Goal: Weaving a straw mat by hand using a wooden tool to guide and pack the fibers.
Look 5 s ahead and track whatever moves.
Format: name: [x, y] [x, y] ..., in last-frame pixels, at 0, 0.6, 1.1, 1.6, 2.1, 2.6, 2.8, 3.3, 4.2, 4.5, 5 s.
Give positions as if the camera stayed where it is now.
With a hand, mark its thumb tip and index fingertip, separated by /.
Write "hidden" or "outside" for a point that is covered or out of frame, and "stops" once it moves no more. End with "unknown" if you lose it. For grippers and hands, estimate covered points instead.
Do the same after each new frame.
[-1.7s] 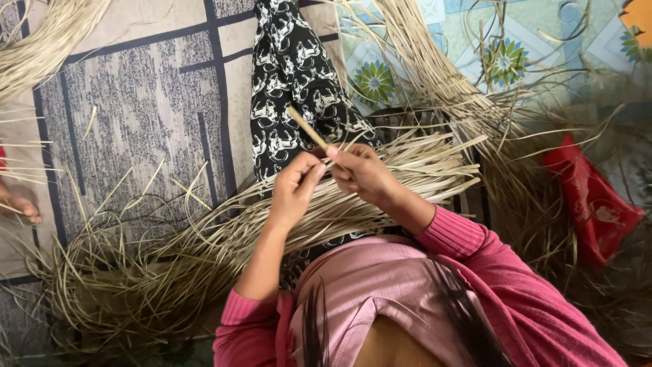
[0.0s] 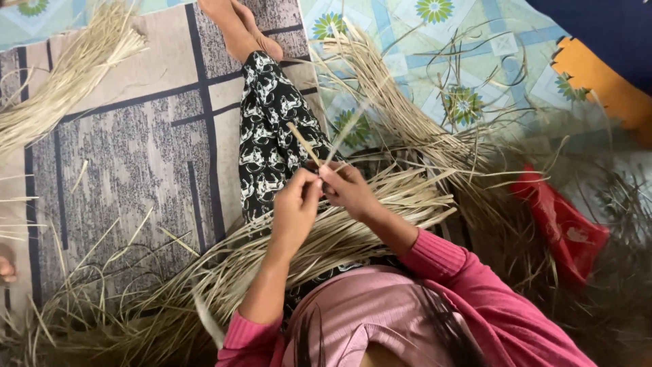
flat wooden tool: [309, 150] [396, 105] [307, 161] [379, 109] [309, 148] [393, 92] [345, 121] [288, 161] [328, 128] [310, 153] [321, 152]
long straw strip: [330, 159] [337, 175] [329, 176] [320, 181] [319, 171] [323, 150] [302, 154] [296, 179] [220, 139] [263, 142] [292, 180]
left hand: [319, 185]/[320, 187] [280, 208]/[281, 215] [319, 187]/[323, 193] [274, 207]/[275, 217] [307, 182]/[310, 187] [275, 188]/[280, 195] [286, 178]/[289, 184] [281, 185]/[287, 179] [233, 153]/[236, 149] [275, 157]/[279, 157] [290, 169]/[290, 178]
right hand: [323, 166]/[317, 167] [416, 113]/[387, 121] [327, 179]/[329, 179] [392, 118]/[366, 121] [331, 163]/[325, 168] [400, 82]/[379, 83] [350, 135]/[338, 130] [301, 159]/[309, 185] [332, 142]/[326, 144] [313, 174]/[309, 175] [315, 177]/[321, 170]

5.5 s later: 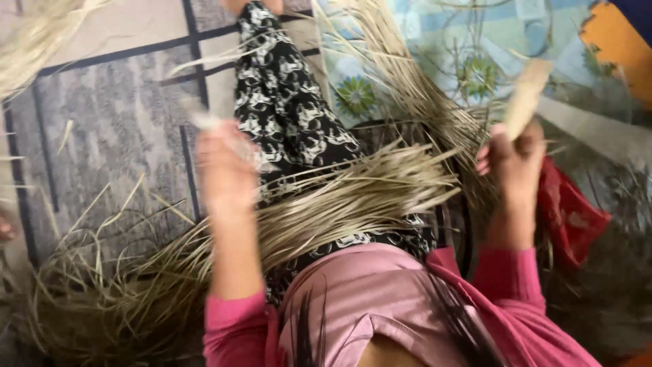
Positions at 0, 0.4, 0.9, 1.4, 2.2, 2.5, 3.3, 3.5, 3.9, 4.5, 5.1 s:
flat wooden tool: [524, 104] [380, 127] [528, 110] [410, 138] [394, 130] [394, 133] [377, 115] [368, 129] [430, 42] [380, 71] [453, 37]
long straw strip: [229, 138] [359, 156] [258, 207] [279, 213] hidden hidden hidden hidden hidden hidden hidden
long curled straw strip: hidden hidden hidden hidden hidden hidden hidden hidden [417, 64] [345, 82] [403, 101]
left hand: [216, 129]/[221, 123] [310, 135]/[314, 132] unknown
right hand: [494, 133]/[495, 138] [371, 162]/[372, 168] [506, 133]/[511, 135] [416, 159]/[425, 158] [395, 153]/[402, 153] [396, 163]/[399, 161] [390, 132]/[388, 126] [384, 136]/[386, 130] [424, 72]/[427, 65] [380, 102]/[395, 102] [418, 76]/[423, 71]

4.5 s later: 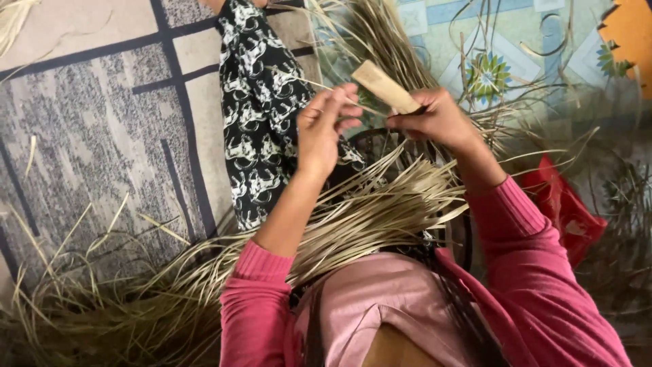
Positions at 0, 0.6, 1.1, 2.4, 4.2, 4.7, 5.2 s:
flat wooden tool: [389, 90] [470, 57] [548, 50] hidden hidden [287, 77] [404, 100]
long curled straw strip: [351, 102] [412, 122] [441, 96] hidden [287, 73] [281, 50] [165, 99]
left hand: [339, 92]/[348, 88] [338, 107]/[349, 96] [376, 126]/[375, 92] [412, 211]/[411, 192] unknown
right hand: [389, 122]/[406, 123] [431, 97]/[436, 91] [498, 69]/[499, 75] [379, 63]/[381, 70] [642, 8]/[611, 8] [318, 85]/[322, 85] [408, 40]/[396, 32]

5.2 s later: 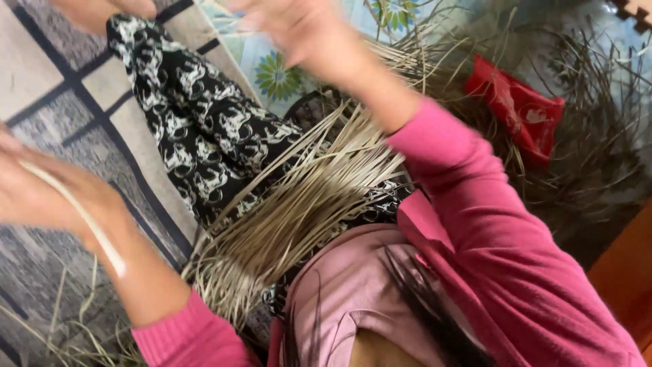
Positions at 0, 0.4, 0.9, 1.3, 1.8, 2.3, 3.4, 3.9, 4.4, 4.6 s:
flat wooden tool: [318, 92] [382, 76] [408, 65] [407, 26] [314, 72] hidden [520, 8] [259, 69] [199, 150] [203, 160]
long curled straw strip: [61, 189] [152, 117] [167, 118] [167, 107] stops
long straw strip: hidden hidden hidden [371, 36] [247, 123] [300, 71] [291, 90] [168, 201] [219, 141] [224, 184]
left hand: [10, 133]/[16, 120] [141, 97]/[135, 90] [172, 157]/[195, 125] [229, 109]/[225, 83] [179, 174]/[183, 168] [81, 189]/[82, 183] [104, 188]/[108, 175] [125, 167]/[122, 160] [210, 179]/[207, 169] [216, 190]/[218, 183]
right hand: [280, 38]/[262, 37] [386, 86]/[383, 80] [405, 87]/[415, 90] [405, 50]/[402, 50] [331, 72]/[330, 72] outside [526, 25]/[525, 24] [290, 102]/[300, 113] [216, 162]/[231, 186] [212, 166]/[228, 194]

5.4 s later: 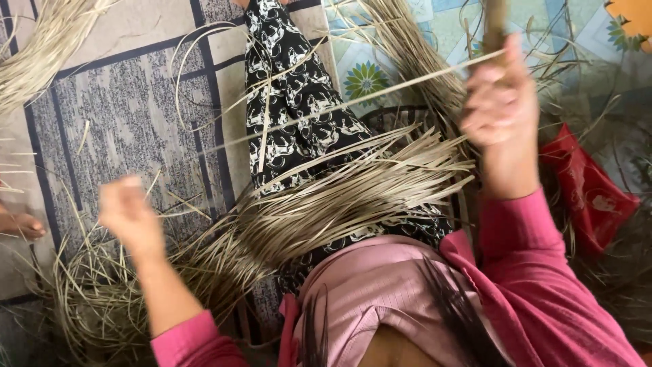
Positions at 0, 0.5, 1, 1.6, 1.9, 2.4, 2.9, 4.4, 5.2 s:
flat wooden tool: [495, 36] [339, 119] [316, 116] [330, 92] [314, 93] [307, 99] [389, 61] [467, 62] [321, 130]
long straw strip: [331, 109] [292, 112] [331, 136] [261, 164] [306, 92] [326, 119] [311, 118] [201, 162] [305, 164]
left hand: [132, 179]/[137, 177] [284, 128]/[290, 131] [320, 146]/[326, 151] [227, 111]/[231, 104] [266, 105]/[268, 102] [301, 137]/[307, 136] [225, 149]/[232, 150] [123, 203]/[125, 193] [277, 167]/[284, 170]
right hand: [510, 33]/[505, 72] [356, 101]/[348, 139] [333, 128]/[333, 152] [327, 130]/[327, 122] [303, 133]/[312, 132] [311, 125]/[306, 136] [409, 66]/[410, 92] [461, 65]/[453, 90] [333, 142]/[344, 174]

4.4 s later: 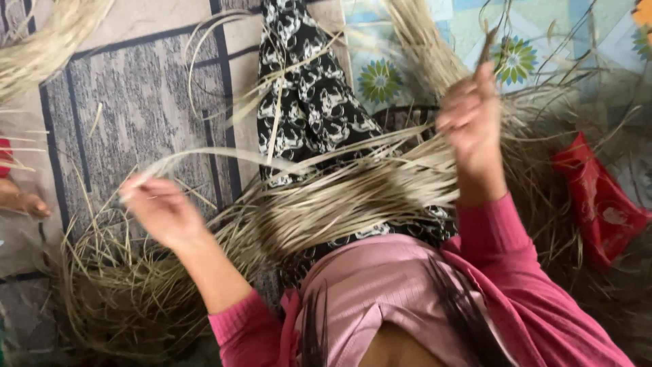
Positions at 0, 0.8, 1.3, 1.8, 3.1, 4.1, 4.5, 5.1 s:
flat wooden tool: [485, 59] [332, 123] [406, 83] [302, 163] [325, 123] [317, 134] [275, 187] [416, 133]
long straw strip: [209, 151] [313, 158] [128, 131] [322, 179] [255, 121] [200, 233] [223, 227] [262, 238]
left hand: [129, 189]/[132, 178] [284, 159]/[291, 162] [142, 197]/[149, 216] [293, 211]/[302, 223] [284, 185]/[285, 185] [71, 292]/[68, 275] [157, 227]/[111, 230] [69, 353]/[39, 359]
right hand: [478, 62]/[468, 88] [344, 136]/[353, 168] [396, 106]/[392, 115] [317, 184]/[331, 201] [338, 152]/[346, 176] [318, 174]/[323, 170] [289, 220]/[283, 202] [404, 155]/[414, 159]

